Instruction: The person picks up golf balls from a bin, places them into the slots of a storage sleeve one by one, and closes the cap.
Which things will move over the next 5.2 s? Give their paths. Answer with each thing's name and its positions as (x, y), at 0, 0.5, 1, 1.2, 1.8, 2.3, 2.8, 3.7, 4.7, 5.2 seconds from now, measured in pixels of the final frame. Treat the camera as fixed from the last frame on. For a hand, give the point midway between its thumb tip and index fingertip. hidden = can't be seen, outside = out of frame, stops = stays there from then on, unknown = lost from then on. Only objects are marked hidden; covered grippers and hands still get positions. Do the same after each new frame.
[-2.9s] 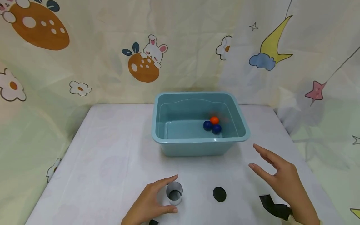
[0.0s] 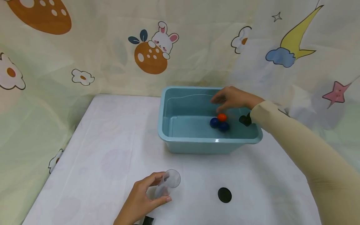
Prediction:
clear plastic storage sleeve: (168, 184) (167, 183) (167, 182) (167, 182) (167, 182) (167, 182) (168, 181) (173, 175) (180, 175) (181, 175)
blue golf ball: (214, 122) (214, 122) (214, 122) (214, 122) (212, 122) (211, 115) (211, 111) (210, 132) (197, 162) (195, 165)
left hand: (171, 188) (170, 187) (170, 186) (170, 186) (169, 186) (170, 187) (171, 185) (175, 178) (183, 180) (185, 180)
right hand: (215, 107) (213, 114) (214, 120) (214, 121) (214, 124) (212, 117) (212, 112) (212, 133) (199, 163) (200, 163)

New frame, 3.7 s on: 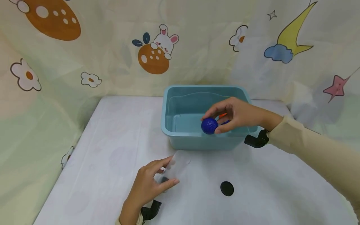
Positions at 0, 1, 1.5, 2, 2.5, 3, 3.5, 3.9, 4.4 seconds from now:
clear plastic storage sleeve: (175, 167) (181, 167) (182, 167) (183, 167) (184, 166) (183, 167) (183, 166) stops
blue golf ball: (209, 126) (197, 155) (195, 156) (173, 179) (174, 178) (173, 179) (173, 178) stops
left hand: (177, 170) (184, 171) (186, 171) (186, 170) (186, 169) (185, 169) stops
right hand: (211, 126) (198, 154) (200, 155) (207, 149) (212, 136) (220, 122) (228, 110) (232, 108) (224, 112)

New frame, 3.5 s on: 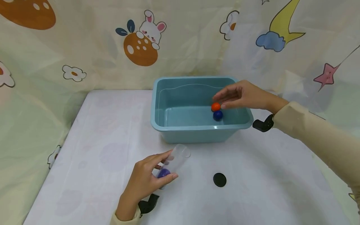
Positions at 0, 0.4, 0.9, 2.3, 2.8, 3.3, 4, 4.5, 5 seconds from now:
orange golf ball: (216, 107) (216, 107) (216, 107) hidden hidden hidden (207, 102) (209, 96) (211, 102)
left hand: (176, 165) (176, 164) (175, 163) (171, 161) (172, 161) (173, 161) (175, 165) (173, 162) (173, 158)

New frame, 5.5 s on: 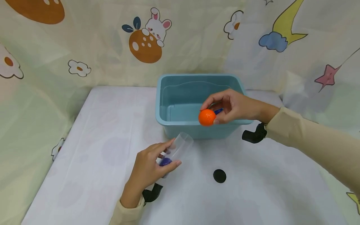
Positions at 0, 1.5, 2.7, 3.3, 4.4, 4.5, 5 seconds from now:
orange golf ball: (207, 117) (179, 157) (177, 157) (175, 158) stops
blue golf ball: (218, 112) (218, 112) (218, 112) (218, 112) (211, 106) (210, 106) (210, 101)
right hand: (210, 118) (201, 133) (213, 96) (219, 112) (212, 107) (211, 107) (210, 102)

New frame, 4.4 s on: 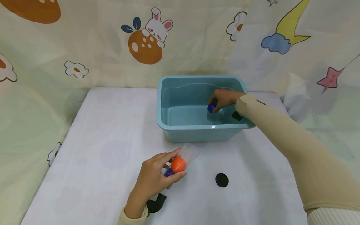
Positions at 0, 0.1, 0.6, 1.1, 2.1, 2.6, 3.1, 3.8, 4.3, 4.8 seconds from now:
clear plastic storage sleeve: (182, 160) (181, 160) (181, 160) (182, 160) (185, 158) (187, 159) (188, 160) (188, 159) (193, 158) (196, 159)
blue golf ball: (170, 173) (169, 172) (169, 173) (171, 172) (173, 171) (175, 173) (175, 173) (177, 171) (186, 169) hidden
orange golf ball: (178, 165) (178, 165) (178, 165) (179, 164) (182, 162) (184, 164) (185, 165) (185, 163) (190, 163) (194, 165)
blue golf ball: (212, 108) (211, 108) (212, 104) (214, 108) (210, 132) (203, 142) (202, 145) (194, 152) (195, 154) (196, 156)
left hand: (184, 163) (184, 163) (183, 163) (184, 162) (187, 160) (190, 162) (191, 163) (191, 162) (195, 161) (197, 163)
right hand: (213, 109) (212, 109) (212, 105) (214, 109) (210, 134) (204, 144) (203, 145) (207, 146) (217, 156) (220, 170)

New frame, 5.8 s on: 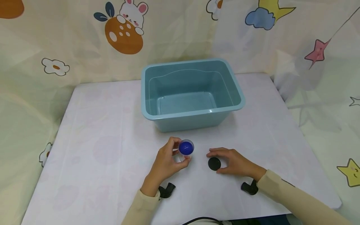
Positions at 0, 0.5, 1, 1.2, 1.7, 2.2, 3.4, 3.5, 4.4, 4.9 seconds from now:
round black cap: (214, 164) (214, 163) (211, 157) (209, 154) (205, 148) (200, 141) (191, 143) (190, 143) (182, 148) (182, 149)
right hand: (213, 166) (213, 166) (210, 159) (209, 156) (204, 150) (200, 144) (194, 147) (193, 147) (181, 152) (181, 154)

